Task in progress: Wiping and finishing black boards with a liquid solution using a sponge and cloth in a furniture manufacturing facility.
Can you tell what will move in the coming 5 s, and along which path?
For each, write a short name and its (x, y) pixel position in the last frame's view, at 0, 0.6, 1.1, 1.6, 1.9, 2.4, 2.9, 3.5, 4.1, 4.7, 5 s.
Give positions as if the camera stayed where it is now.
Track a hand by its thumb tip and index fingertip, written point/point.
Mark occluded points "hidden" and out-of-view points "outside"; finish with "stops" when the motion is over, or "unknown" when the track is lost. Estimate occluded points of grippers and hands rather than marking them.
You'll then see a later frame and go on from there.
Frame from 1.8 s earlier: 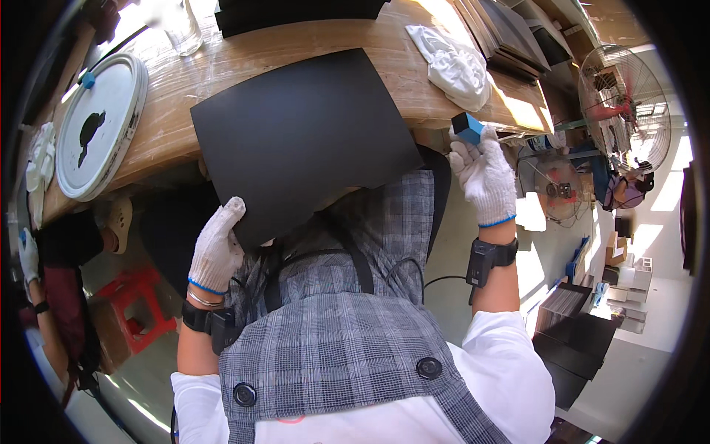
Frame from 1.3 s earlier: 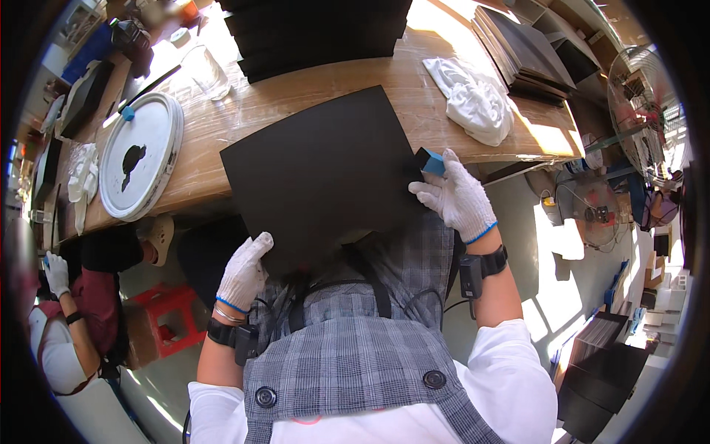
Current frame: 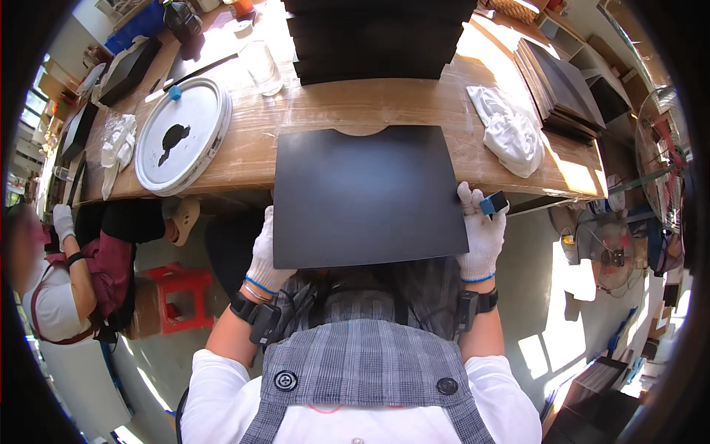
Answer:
black notched board: (368, 198) (363, 187) (351, 196) (347, 191) (312, 192) (298, 167) (321, 224) (336, 216) (338, 190) (347, 188) (354, 189)
blue sponge: (494, 203) (375, 210) (383, 123) (346, 258) (320, 205) (271, 248) (265, 212) (276, 194) (268, 112) (285, 114) (290, 113)
left hand: (276, 212)/(293, 203) (292, 229)/(307, 225) (271, 230)/(317, 223) (262, 233)/(316, 221) (285, 260)/(307, 223) (311, 267)/(315, 229) (299, 263)/(313, 224) (302, 258)/(323, 228) (302, 239)/(325, 229) (309, 240)/(323, 228) (308, 242)/(320, 231)
right hand: (509, 205)/(481, 195) (406, 194)/(366, 198) (401, 120)/(379, 121) (350, 229)/(331, 255) (322, 193)/(318, 173) (289, 245)/(249, 236) (280, 212)/(245, 206) (290, 178)/(253, 182) (279, 112)/(250, 111) (292, 109)/(272, 99) (300, 108)/(279, 96)

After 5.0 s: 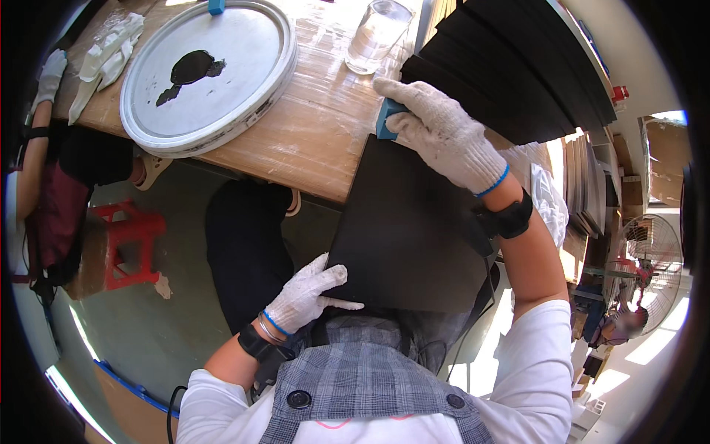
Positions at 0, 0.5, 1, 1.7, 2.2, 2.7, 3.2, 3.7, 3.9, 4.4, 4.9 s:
blue sponge: (388, 119) (389, 120) (454, 151) (456, 163) (448, 155) (457, 172) (481, 173) (490, 173) (503, 183) (515, 191) (525, 197)
left hand: (342, 270)/(350, 255) (336, 270)/(347, 255) (329, 269)/(337, 255) (329, 268)/(337, 255) (329, 268)/(336, 257) (327, 265)/(339, 253) (329, 267)/(337, 262) (321, 266)/(332, 256) (319, 266)/(328, 257) (312, 265)/(316, 265) (311, 262)/(318, 263)
right hand: (403, 121)/(383, 89) (400, 122)/(388, 91) (460, 155)/(452, 124) (459, 161)/(453, 131) (458, 158)/(452, 130) (468, 168)/(456, 143) (482, 174)/(469, 151) (499, 176)/(489, 149) (510, 181)/(505, 157) (521, 191)/(520, 168) (529, 199)/(535, 180)

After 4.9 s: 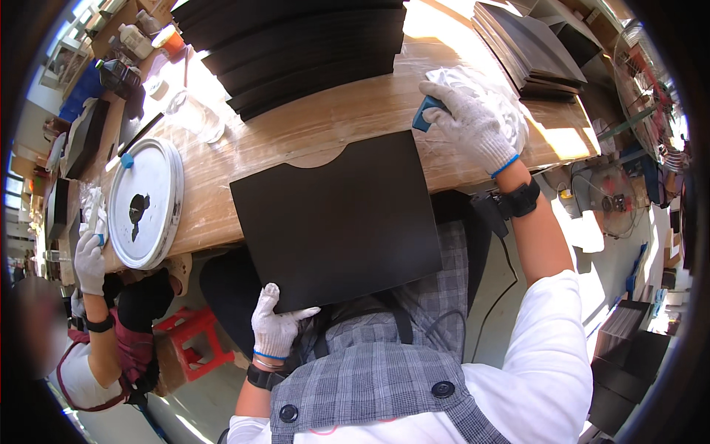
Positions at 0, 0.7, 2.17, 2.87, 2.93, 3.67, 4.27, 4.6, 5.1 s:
black notched board: (338, 222) (336, 221) (339, 219) (340, 217) (341, 219) (342, 222) (342, 231) (337, 235) (322, 244)
blue sponge: (427, 113) (434, 165) (445, 202) (460, 272) (463, 278) (427, 286) (386, 299) (423, 288) (372, 308)
left hand: (272, 289)/(278, 287) (267, 287)/(279, 279) (263, 284)/(274, 275) (262, 280)/(274, 271) (262, 282)/(273, 273) (268, 282)/(275, 275) (270, 284)/(280, 274) (264, 287)/(278, 277) (248, 294)/(292, 275)
right hand: (430, 112)/(425, 89) (442, 164)/(442, 138) (455, 207)/(455, 181) (463, 277)/(464, 253) (461, 284)/(465, 257) (424, 294)/(431, 275) (395, 302)/(389, 289) (425, 290)/(423, 278) (386, 310)/(362, 301)

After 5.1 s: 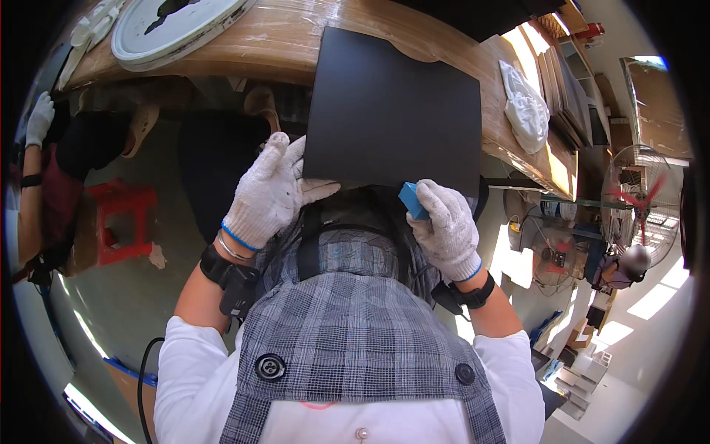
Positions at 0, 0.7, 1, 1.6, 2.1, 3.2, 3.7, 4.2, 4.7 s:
black notched board: (394, 117) (364, 109) (350, 106) (350, 81) (347, 92) (405, 113) (517, 144) (600, 116) (589, 101)
blue sponge: (413, 200) (317, 192) (349, 195) (303, 163) outside (205, 5) stops
left hand: (275, 132)/(326, 139) (271, 133)/(338, 139) (270, 133)/(339, 141) (274, 140)/(343, 155) (282, 139)/(339, 149) (332, 137)/(341, 133) (432, 178)/(433, 155) (382, 72)/(388, 47) (377, 78)/(386, 56)
right hand: (409, 214)/(415, 185) (341, 214)/(314, 178) (366, 214)/(339, 176) (320, 172)/(286, 140) outside (414, 217)/(395, 222) (487, 203)/(476, 201) (587, 134)/(586, 135) (586, 124)/(584, 127)

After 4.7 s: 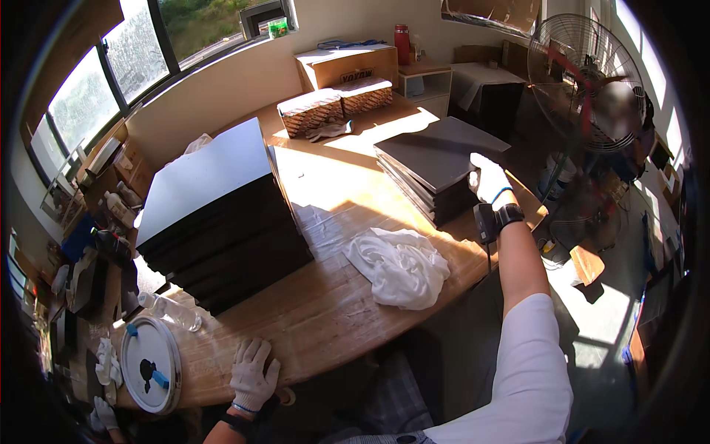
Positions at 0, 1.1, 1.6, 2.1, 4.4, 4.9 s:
black notched board: (205, 178) (205, 178) (204, 177) (179, 196) (318, 356) (303, 379)
white cloth: (399, 266) (399, 266) (399, 266) (399, 266) (298, 380) (501, 329)
left hand: (276, 365)/(267, 347) (253, 336)/(237, 315) (154, 241)/(153, 232) (130, 222)/(123, 220) (296, 415)/(304, 401) (282, 409)/(301, 400)
right hand: (474, 154)/(476, 159) (381, 172)/(391, 153) (286, 159)/(300, 157) (288, 159)/(294, 170) (283, 392)/(262, 375) (505, 316)/(509, 299)

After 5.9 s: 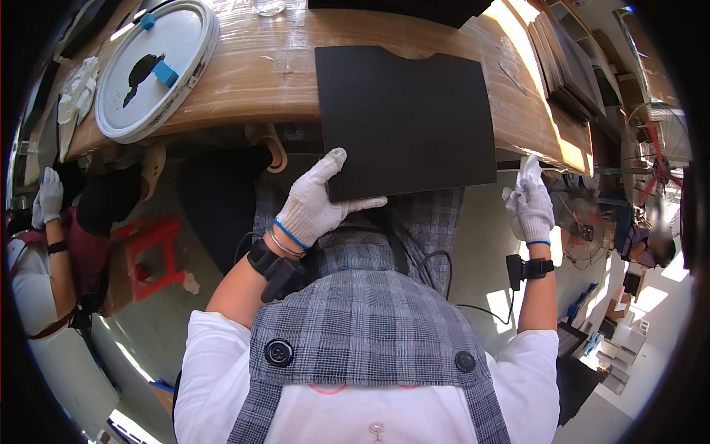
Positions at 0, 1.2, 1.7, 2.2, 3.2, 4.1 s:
black notched board: (405, 120) (390, 123) (403, 111) (399, 101) (383, 93) (383, 93)
white cloth: (524, 194) (555, 139) (324, 168) (520, 219) (497, 207) (492, 217)
clear plastic bottle: (270, 6) (270, 6) (270, 6) (270, 6) outside (310, 40)
left hand: (335, 149)/(353, 148) (322, 149)/(340, 146) (314, 156)/(347, 146) (321, 122)/(337, 120) outside (271, 40)/(312, 7)
right hand: (519, 190)/(523, 176) (572, 141)/(579, 125) (349, 192)/(335, 157) (530, 192)/(524, 175) (502, 207)/(499, 204) (506, 217)/(496, 206)

